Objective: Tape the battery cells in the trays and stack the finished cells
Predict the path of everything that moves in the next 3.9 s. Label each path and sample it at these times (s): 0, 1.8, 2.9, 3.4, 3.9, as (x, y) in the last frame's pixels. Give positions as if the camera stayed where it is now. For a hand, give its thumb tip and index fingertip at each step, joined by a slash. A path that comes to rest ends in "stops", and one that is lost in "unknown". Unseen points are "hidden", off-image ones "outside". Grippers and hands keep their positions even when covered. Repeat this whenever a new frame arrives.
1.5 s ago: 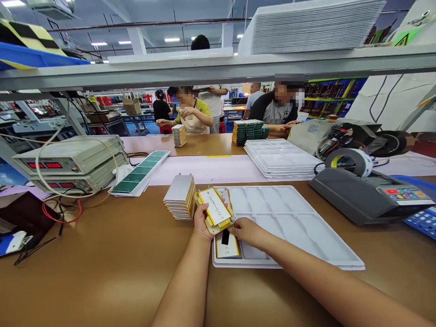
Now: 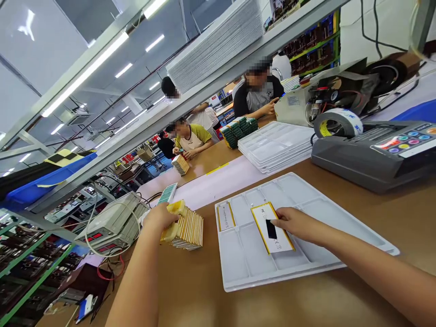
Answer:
yellow plastic cell jig: (173, 221) (213, 247) (209, 249) (166, 220) (166, 224)
yellow-edged battery cell with black tape: (272, 228) (212, 243) hidden hidden hidden
white battery cell with yellow edges: (225, 215) (220, 213) (210, 238) hidden hidden
left hand: (177, 217)/(169, 208) (197, 229)/(212, 227) (206, 238)/(210, 219) (178, 215)/(168, 202) (183, 214)/(175, 207)
right hand: (272, 222)/(275, 226) (219, 207)/(224, 208) (293, 211)/(293, 205) (293, 209)/(293, 209) (294, 205)/(294, 207)

